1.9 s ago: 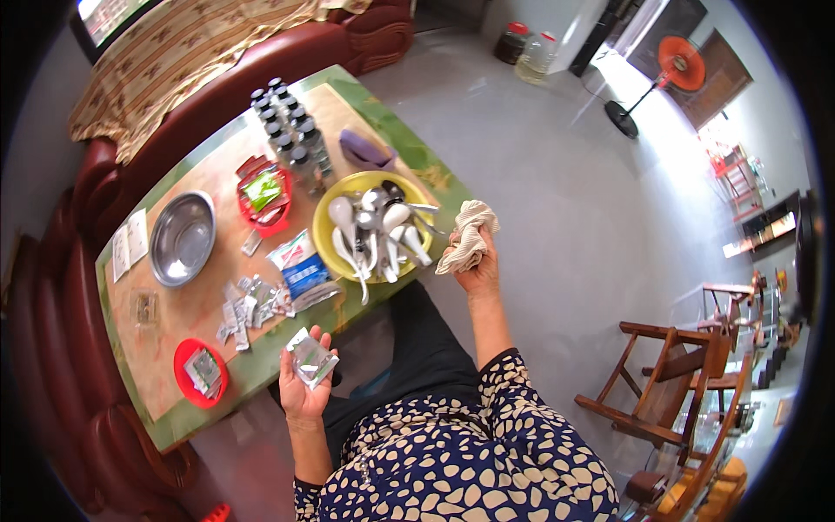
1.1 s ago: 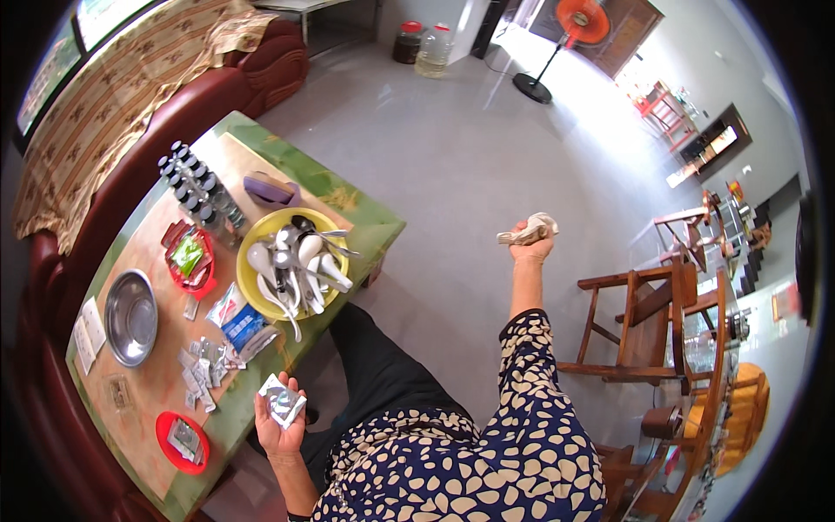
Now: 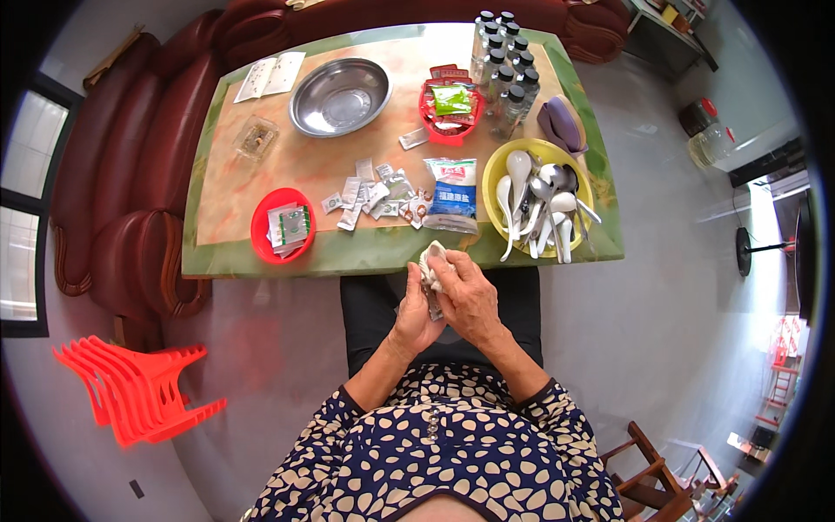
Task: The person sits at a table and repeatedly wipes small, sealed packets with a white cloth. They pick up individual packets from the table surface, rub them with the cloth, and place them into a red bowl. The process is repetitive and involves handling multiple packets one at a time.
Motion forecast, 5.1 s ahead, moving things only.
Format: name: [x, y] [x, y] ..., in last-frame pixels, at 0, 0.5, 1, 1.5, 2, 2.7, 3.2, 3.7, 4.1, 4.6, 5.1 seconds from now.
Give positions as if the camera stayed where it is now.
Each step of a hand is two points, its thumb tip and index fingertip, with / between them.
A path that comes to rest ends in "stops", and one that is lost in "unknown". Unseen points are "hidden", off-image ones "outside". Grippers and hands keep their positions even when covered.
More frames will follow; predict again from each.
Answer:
beige striped cloth: [432, 262] [428, 257] [449, 269] [403, 284] [417, 292] [397, 311] [414, 328] [417, 325] [433, 321] [438, 319] [453, 278]
silver foil packet: [433, 300] [417, 288] [407, 278] [408, 272] [409, 265] [396, 272] [288, 232] [290, 217] [293, 230] stops
silver foil packet: [397, 192] [397, 192] [397, 192] [397, 192] [397, 192] [397, 192] [397, 192] [397, 192] [393, 185] [388, 177] [381, 200]
left hand: [408, 264]/[449, 255] [406, 264]/[426, 251] [385, 256]/[398, 253] [385, 267]/[400, 258] [385, 264]/[402, 256] [383, 274]/[391, 263] [281, 236]/[275, 233] [298, 219]/[277, 207] [414, 198]/[390, 189] [391, 187]/[384, 183] [362, 200]/[367, 191]
right hand: [441, 290]/[433, 263] [445, 286]/[432, 257] [455, 278]/[444, 249] [421, 309]/[403, 276] [430, 318]/[419, 289] [414, 331]/[394, 311] [428, 341]/[411, 322] [430, 339]/[417, 323] [443, 337]/[431, 319] [446, 333]/[435, 317] [460, 292]/[452, 266]

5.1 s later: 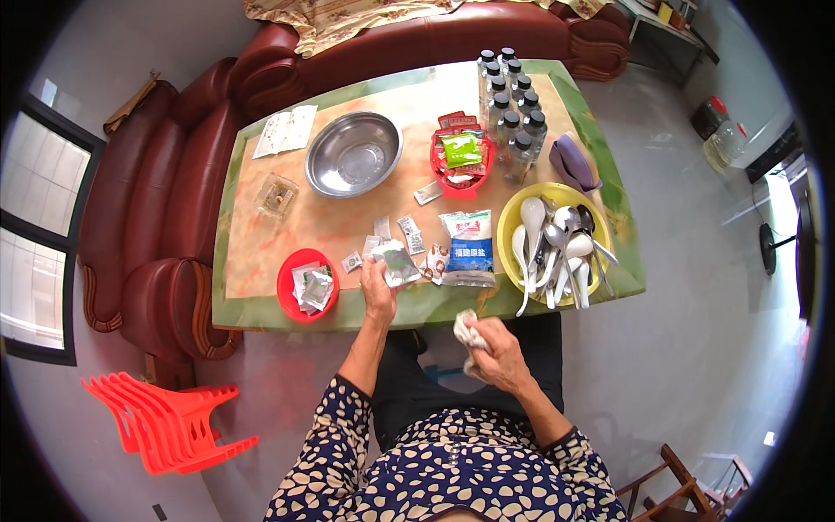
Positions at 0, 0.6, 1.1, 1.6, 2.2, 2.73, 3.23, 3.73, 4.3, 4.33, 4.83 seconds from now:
beige striped cloth: [470, 335] [457, 303] [447, 328] [456, 328] [430, 359] [501, 319] [442, 340] [421, 344] [413, 360] [424, 349] [428, 347]
silver foil packet: [397, 264] [439, 325] [430, 315] [430, 328] [416, 327] [419, 330] [428, 329] [430, 330] [410, 338] [408, 340] [404, 332]
left hand: [380, 261]/[385, 251] [424, 317]/[447, 303] [418, 315]/[434, 293] [415, 321]/[429, 297] [396, 321]/[421, 304] [404, 327]/[411, 319] [403, 326]/[435, 306] [389, 323]/[439, 302] [385, 320]/[429, 301] [387, 320]/[426, 301] [403, 322]/[420, 304]
right hand: [477, 348]/[468, 324] [459, 325]/[458, 293] [459, 351]/[450, 319] [459, 345]/[458, 318] [441, 381]/[426, 354] [495, 309]/[488, 296] [442, 362]/[442, 329] [429, 362]/[416, 338] [427, 365]/[412, 340] [432, 356]/[420, 331] [436, 362]/[422, 338]

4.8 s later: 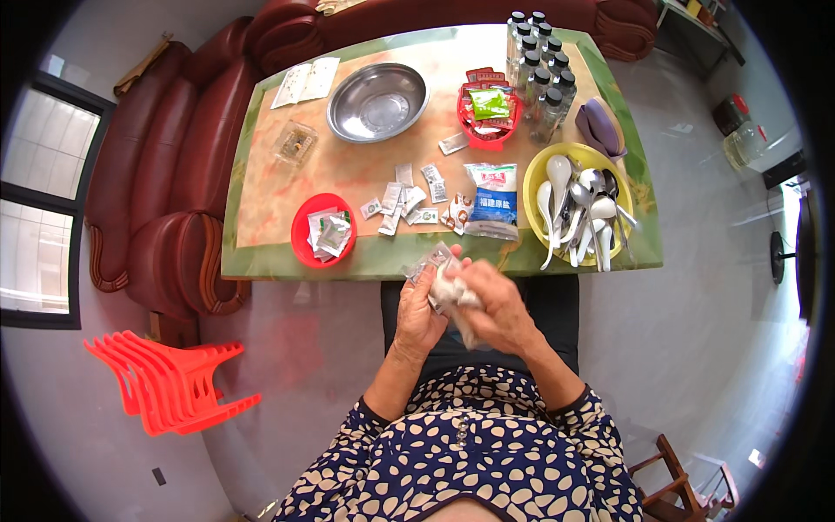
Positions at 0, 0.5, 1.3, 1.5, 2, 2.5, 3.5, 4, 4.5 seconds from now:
beige striped cloth: [453, 291] [446, 324] [454, 285] [455, 317] [441, 311] [451, 290] [454, 315] [452, 327] [443, 329]
silver foil packet: [431, 270] [439, 274] [442, 271] [444, 275] [445, 281] [449, 283] [453, 288] [444, 289] [454, 293]
left hand: [427, 265]/[444, 248] [403, 264]/[444, 249] [424, 271]/[444, 251] [418, 269]/[447, 252] [411, 273]/[447, 259] [434, 283]/[449, 267] [435, 299]/[454, 279] [419, 292]/[441, 271] [422, 293]/[453, 284]
right hand: [460, 308]/[447, 280] [454, 334]/[435, 309] [463, 308]/[453, 279] [464, 327]/[447, 297] [453, 328]/[432, 304] [464, 307]/[450, 275] [471, 330]/[454, 298] [468, 349]/[450, 318] [454, 338]/[434, 310]

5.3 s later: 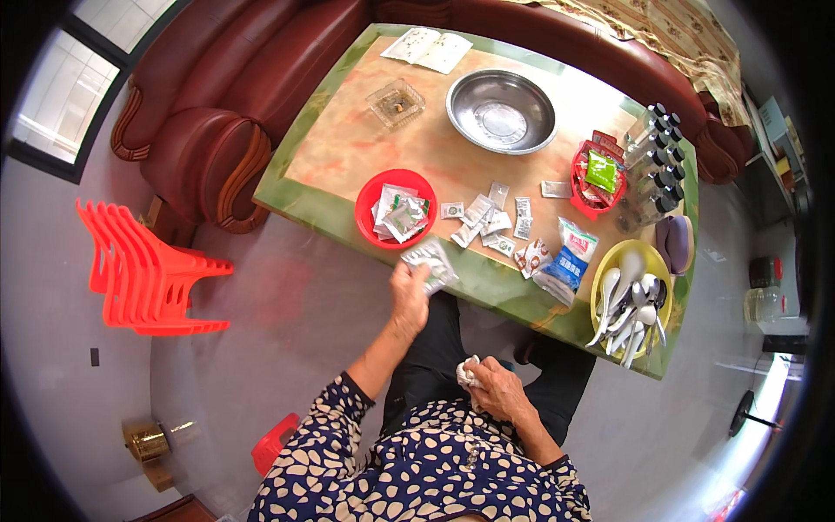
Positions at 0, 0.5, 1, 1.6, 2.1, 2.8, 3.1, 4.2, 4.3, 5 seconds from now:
beige striped cloth: [468, 373] [492, 367] [520, 367] [571, 428] [652, 393] [539, 352] [530, 360] [489, 265] [500, 257] [460, 209]
silver foil packet: [431, 266] [390, 211] [405, 211] [395, 213] stops
left hand: [427, 266]/[424, 252] [379, 213]/[370, 197] [410, 227]/[398, 207] [515, 286]/[516, 272] [543, 300]/[540, 279] [543, 328]/[548, 327] [533, 333]/[538, 334] [486, 236]/[473, 225] [511, 237]/[496, 229] [480, 163]/[470, 169]
right hand: [470, 386]/[467, 368] [491, 381]/[491, 368] [511, 380]/[505, 366] [570, 418]/[574, 414] [653, 388]/[657, 380] [554, 441]/[556, 439] [555, 434]/[556, 430] [564, 426]/[565, 424] [565, 420]/[566, 423] [562, 441]/[567, 436]

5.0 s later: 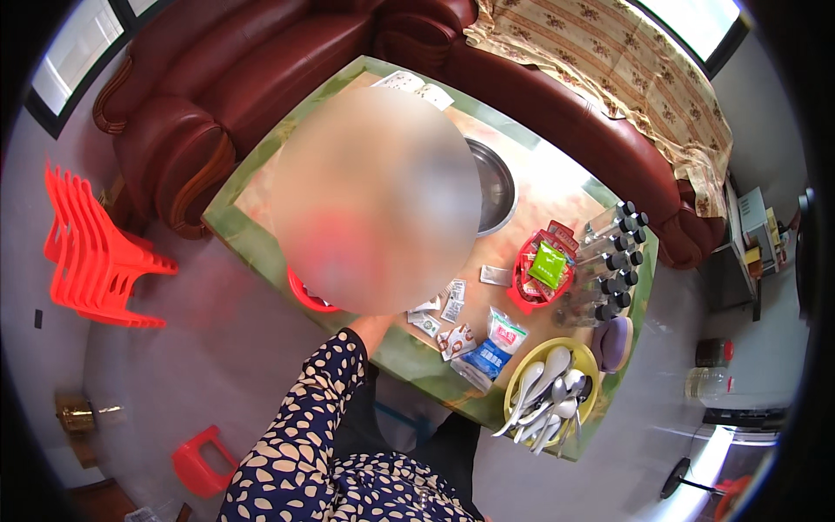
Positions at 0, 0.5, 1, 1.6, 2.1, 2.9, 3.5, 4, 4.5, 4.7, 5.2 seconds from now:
beige striped cloth: [396, 280] [380, 245] [393, 219] [466, 263] [543, 312] [549, 320] stops
white tissue: hidden hidden outside outside outside [492, 485] [467, 416] [476, 413] [462, 436] [452, 448] [468, 460]
white packet with orange print: [457, 342] [457, 342] [457, 342] [457, 342] [457, 342] [457, 342] [460, 338] [454, 409] [457, 439] [457, 451] [449, 443]
left hand: [428, 235]/[416, 237] [411, 247]/[414, 236] [391, 232]/[390, 214] [466, 248]/[470, 232] [535, 320]/[538, 303] [418, 312]/[415, 302] [448, 332]/[447, 322] [451, 401]/[460, 388] [430, 431]/[453, 427] [428, 430]/[453, 426] [424, 413]/[446, 410]
right hand: [465, 504]/[471, 500] [461, 521]/[466, 508] outside outside/[495, 517] outside/[477, 515] [504, 485]/[504, 473] [477, 420]/[480, 404] [471, 432]/[491, 419] [436, 457]/[449, 444] [426, 467]/[437, 455] [477, 469]/[475, 451]

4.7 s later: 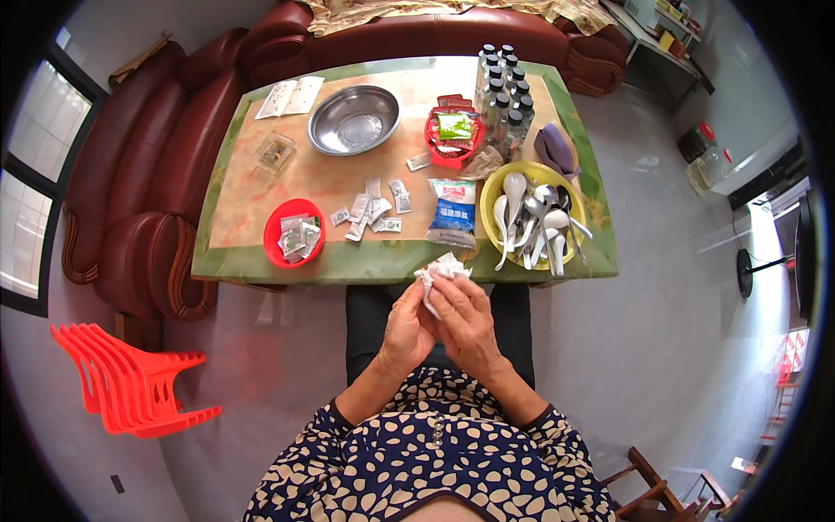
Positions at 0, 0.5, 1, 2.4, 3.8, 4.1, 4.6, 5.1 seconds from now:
white tissue: [442, 277] [478, 294] [457, 281] [439, 270] [430, 271] [446, 274] [429, 309] [434, 287]
white packet with orange print: [438, 266] [431, 269] [440, 266] [430, 284] [420, 305] [423, 293] [412, 283] [416, 285]
left hand: [417, 280]/[439, 267] [407, 271]/[427, 261] [425, 282]/[442, 269] [414, 282]/[433, 268] [403, 278]/[438, 268] [405, 271]/[436, 261] [388, 264]/[416, 258] [385, 266]/[427, 259]
right hand: [438, 314]/[432, 289] [492, 296]/[479, 282] [453, 313]/[453, 291] [451, 292]/[443, 266] [436, 299]/[433, 270] [450, 302]/[449, 275] [444, 328]/[431, 305] [447, 311]/[437, 286]

